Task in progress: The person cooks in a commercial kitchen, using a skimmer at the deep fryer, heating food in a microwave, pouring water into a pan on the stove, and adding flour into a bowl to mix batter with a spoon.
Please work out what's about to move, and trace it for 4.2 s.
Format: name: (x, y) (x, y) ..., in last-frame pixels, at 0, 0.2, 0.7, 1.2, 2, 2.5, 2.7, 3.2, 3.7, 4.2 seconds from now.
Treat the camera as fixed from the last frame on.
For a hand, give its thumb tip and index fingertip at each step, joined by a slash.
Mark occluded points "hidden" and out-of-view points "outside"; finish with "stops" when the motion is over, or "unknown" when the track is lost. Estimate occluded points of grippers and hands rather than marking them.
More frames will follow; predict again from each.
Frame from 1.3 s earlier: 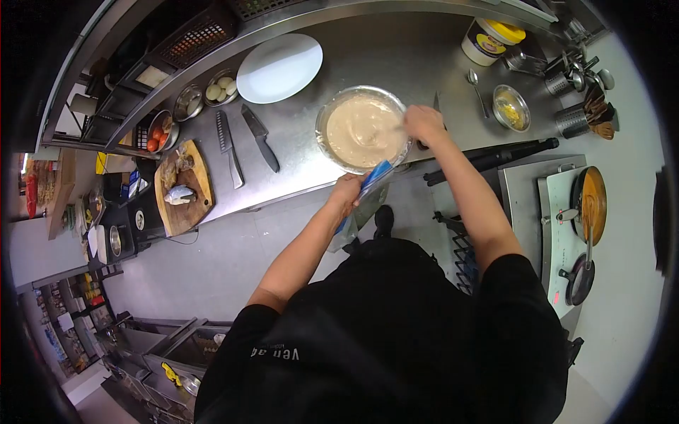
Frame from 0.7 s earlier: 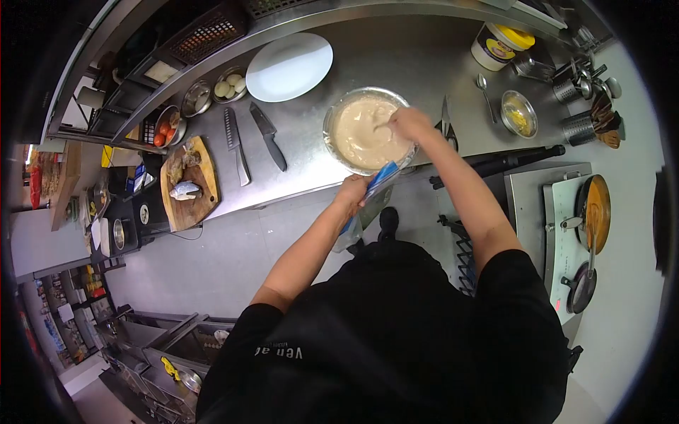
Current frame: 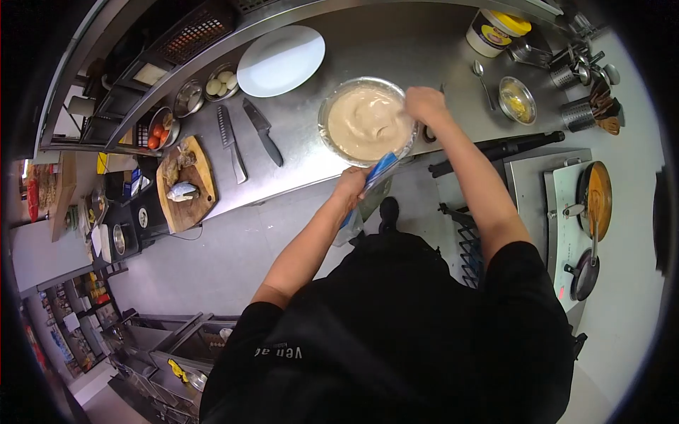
batter-coated metal spoon: (396, 116) (395, 130) (390, 133) (354, 87) (381, 118) (383, 113) (390, 117) (399, 118) (396, 125) (384, 125)
right hand: (405, 116)/(407, 110) (398, 118)/(401, 112) (395, 119)/(397, 114) (372, 82)/(371, 83) (399, 125)/(399, 121) (404, 114)/(405, 108) (397, 120)/(398, 114) (410, 110)/(411, 106) (403, 112)/(406, 107) (397, 113)/(401, 108)

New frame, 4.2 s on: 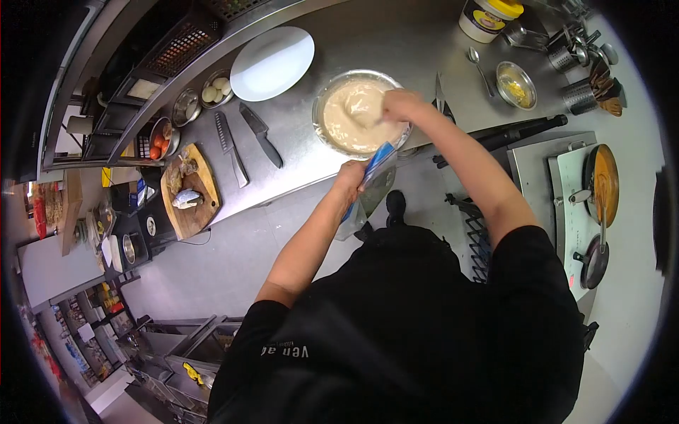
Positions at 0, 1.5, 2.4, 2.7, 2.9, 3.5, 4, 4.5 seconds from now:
batter-coated metal spoon: (380, 120) (395, 104) (386, 106) (388, 113) (396, 113) (387, 109) (399, 103) (396, 115)
blue-zip plastic bag of green leaves: (369, 191) (289, 139) (275, 137) (264, 132) (272, 132) (264, 136) (265, 134) (270, 136)
left hand: (373, 155)/(371, 170) (264, 116)/(260, 103) (251, 140)/(245, 128) (236, 127)/(231, 120) (247, 129)/(251, 128) (233, 127)/(250, 133) (236, 126)/(251, 130) (247, 135)/(253, 136)
right hand: (392, 107)/(396, 101) (411, 120)/(410, 114) (398, 113)/(402, 114) (422, 134)/(414, 121) (428, 151)/(421, 134) (397, 116)/(404, 117) (401, 108)/(407, 108) (400, 110)/(407, 109)

